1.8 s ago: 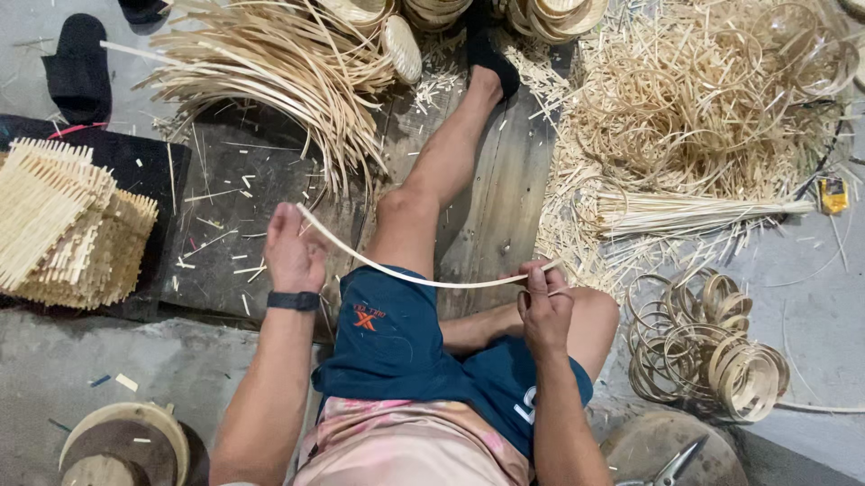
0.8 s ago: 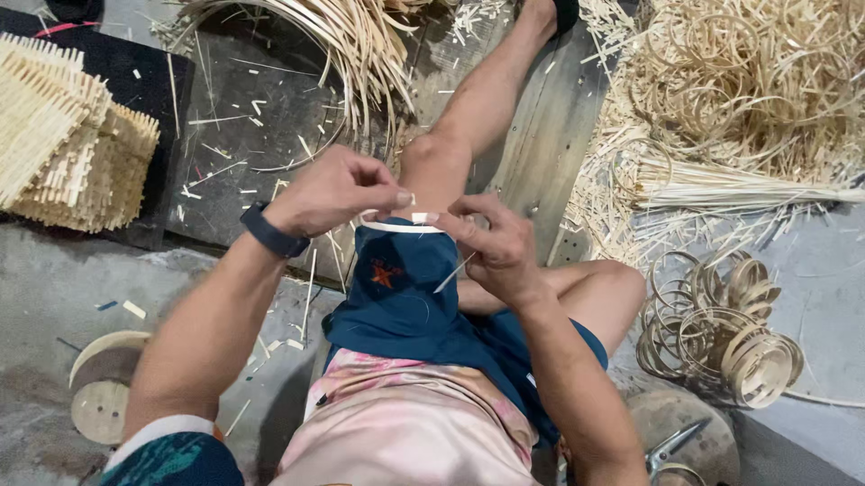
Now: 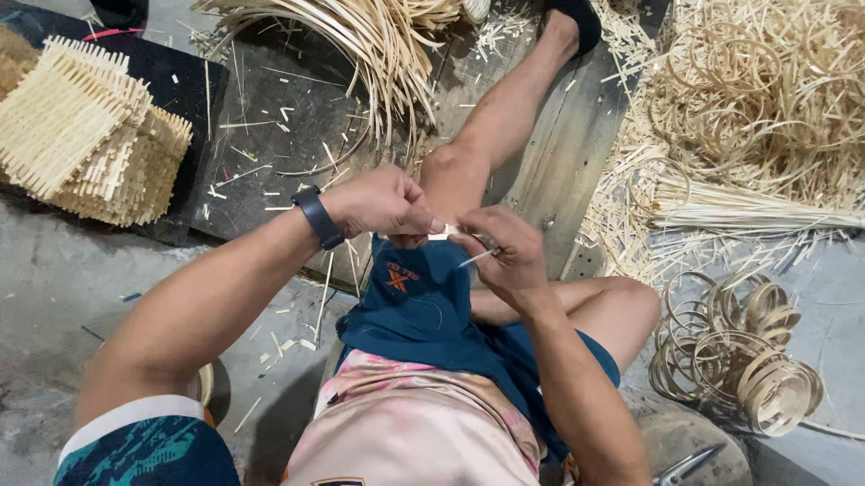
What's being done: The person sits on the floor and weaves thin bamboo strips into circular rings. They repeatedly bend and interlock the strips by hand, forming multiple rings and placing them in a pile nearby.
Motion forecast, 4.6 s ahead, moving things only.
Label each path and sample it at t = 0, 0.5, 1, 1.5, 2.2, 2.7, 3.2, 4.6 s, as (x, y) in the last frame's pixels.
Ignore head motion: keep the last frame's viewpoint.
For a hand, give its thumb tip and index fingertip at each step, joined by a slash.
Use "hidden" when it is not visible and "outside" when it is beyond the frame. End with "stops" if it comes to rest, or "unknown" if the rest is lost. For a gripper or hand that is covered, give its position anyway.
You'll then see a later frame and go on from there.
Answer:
flat bamboo ring strip: (430, 235) (441, 244) (455, 246) (503, 196) (508, 194) (520, 184) (526, 191) (533, 212)
thin bamboo binding strip: (477, 258) (453, 272) hidden hidden hidden hidden hidden (516, 240)
left hand: (443, 227)/(419, 234) (444, 244)/(425, 257) (443, 218)/(444, 235) (449, 164)/(464, 175) (454, 167)/(463, 177) (456, 164)/(467, 172) (465, 169)/(473, 181) (505, 231)/(506, 238)
right hand: (452, 237)/(459, 221) (451, 247)/(453, 234) (485, 226)/(494, 228) (614, 225)/(586, 210) (587, 207)/(570, 193) (577, 227)/(542, 232) (592, 224)/(556, 228) (530, 252)/(533, 257)

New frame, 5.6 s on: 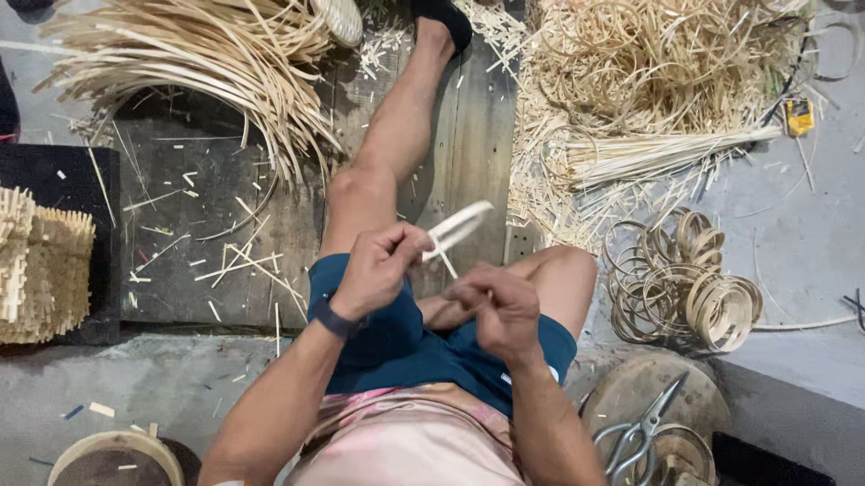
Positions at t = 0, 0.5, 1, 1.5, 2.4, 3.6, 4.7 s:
flat bamboo ring strip: (456, 229) (486, 259) (468, 222) (440, 220) (435, 254) (431, 257) (470, 303)
thin bamboo binding strip: (447, 263) (442, 251) (457, 261) (454, 258) (477, 242) (462, 253) (469, 257)
left hand: (427, 242)/(434, 252) (453, 282)/(467, 279) (440, 250)/(446, 257) (443, 264)/(453, 253) (442, 229)/(445, 223) (455, 258)/(462, 261) (465, 255)/(448, 261)
right hand: (462, 284)/(460, 285) (441, 235)/(440, 238) (477, 286)/(466, 284) (454, 262)/(454, 251) (470, 264)/(477, 238) (473, 262)/(469, 254) (475, 268)/(475, 263)

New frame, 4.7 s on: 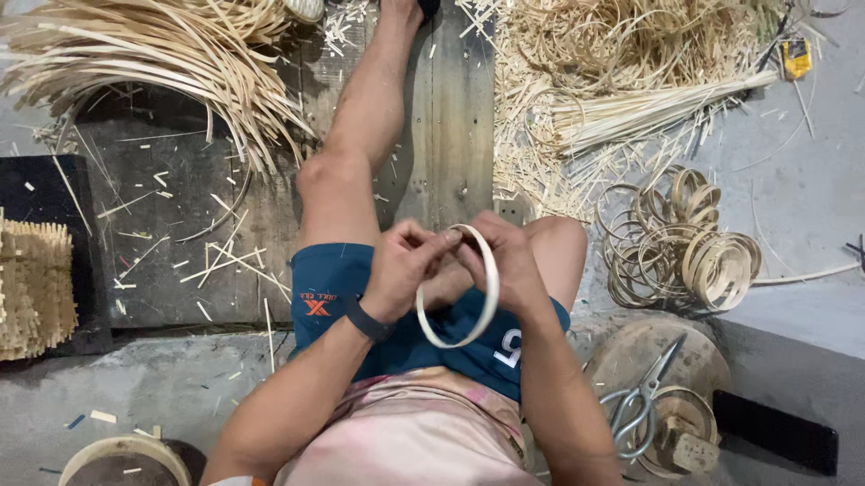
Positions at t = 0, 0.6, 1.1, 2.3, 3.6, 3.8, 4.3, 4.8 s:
flat bamboo ring strip: (457, 286) (412, 229) (410, 286) (448, 258) (448, 283) (443, 277) (440, 270) (439, 249)
thin bamboo binding strip: (453, 239) (385, 234) hidden hidden hidden hidden hidden hidden
left hand: (449, 237)/(432, 244) (380, 255)/(377, 239) (379, 267)/(382, 250) (445, 254)/(457, 251) (445, 221)/(432, 244) (447, 218)/(421, 238) (433, 209)/(424, 232) (415, 192)/(401, 220)
right hand: (459, 250)/(459, 244) (400, 240)/(397, 260) (393, 285)/(408, 304) (456, 279)/(469, 258) (469, 222)/(485, 253) (462, 213)/(480, 239) (484, 225)/(476, 254) (500, 206)/(470, 236)

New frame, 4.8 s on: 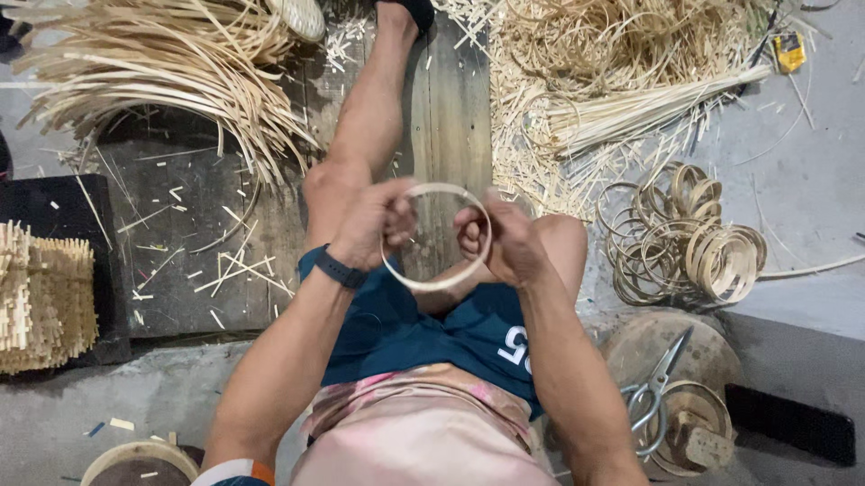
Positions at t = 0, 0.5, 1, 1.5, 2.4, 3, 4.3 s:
flat bamboo ring strip: (435, 238) (440, 256) (444, 258) (446, 258) hidden hidden hidden
left hand: (410, 183)/(398, 211) (440, 197)/(419, 220) (439, 202)/(420, 225) (442, 203)/(436, 225) (285, 188)/(273, 182) (297, 199)/(274, 186) (140, 242)/(170, 214)
right hand: (493, 193)/(465, 223) (478, 201)/(482, 230) (480, 202)/(494, 230) (480, 208)/(490, 242) (541, 187)/(532, 176) (463, 248)/(457, 250) (470, 227)/(458, 234)

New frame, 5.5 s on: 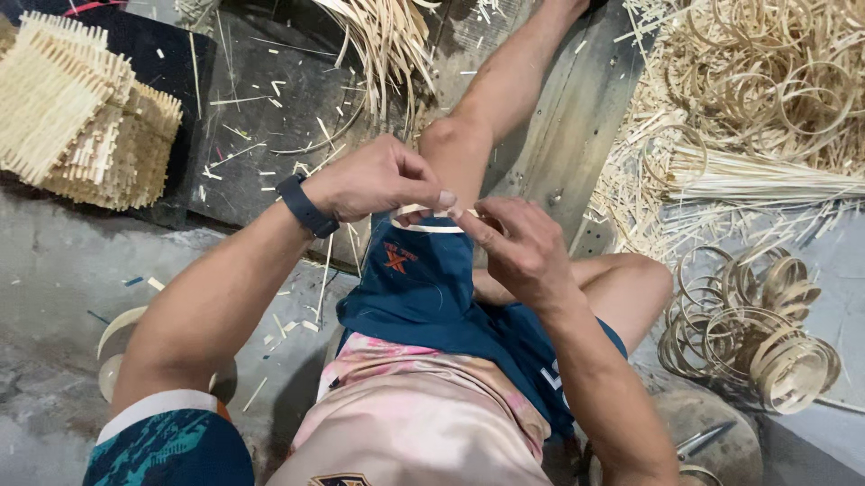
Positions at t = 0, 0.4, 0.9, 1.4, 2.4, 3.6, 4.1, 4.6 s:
flat bamboo ring strip: (430, 224) (428, 223) (427, 224) (430, 218) (469, 225) (489, 249) (473, 252) (500, 235)
left hand: (445, 201)/(437, 208) (439, 202)/(419, 211) (435, 189)/(427, 199) (452, 210)/(443, 225) (462, 225)/(448, 242) (458, 239)/(464, 253) (443, 245)/(448, 258) (471, 231)/(476, 245)
right hand: (492, 233)/(454, 211) (491, 235)/(456, 214) (491, 232)/(457, 213) (484, 241)/(451, 216) (480, 233)/(477, 219) (634, 185)/(631, 183) (667, 233)/(663, 240) (678, 247)/(686, 247)

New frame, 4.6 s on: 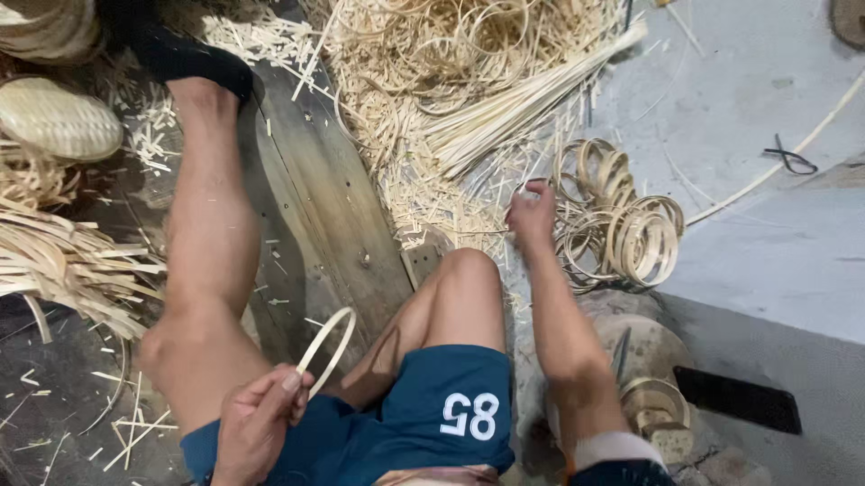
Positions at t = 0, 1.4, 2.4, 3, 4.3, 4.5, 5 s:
flat bamboo ring strip: (326, 352) (309, 342) (290, 348) (301, 345) (362, 355) (381, 362) (306, 307)
thin bamboo binding strip: (527, 193) (327, 359) (318, 374) (326, 371) (355, 381) (327, 326) (330, 287)
left hand: (289, 381)/(308, 384) (298, 384)/(313, 388) (287, 386)/(299, 381) (298, 382)/(307, 374) (329, 391)/(344, 394) (350, 390)/(369, 398) (327, 364)/(335, 352)
right hand: (515, 196)/(521, 190) (331, 362)/(335, 360) (349, 374)/(349, 372) (357, 373)/(355, 373) (357, 325)/(357, 320) (281, 331)/(288, 334) (310, 388)/(298, 385)

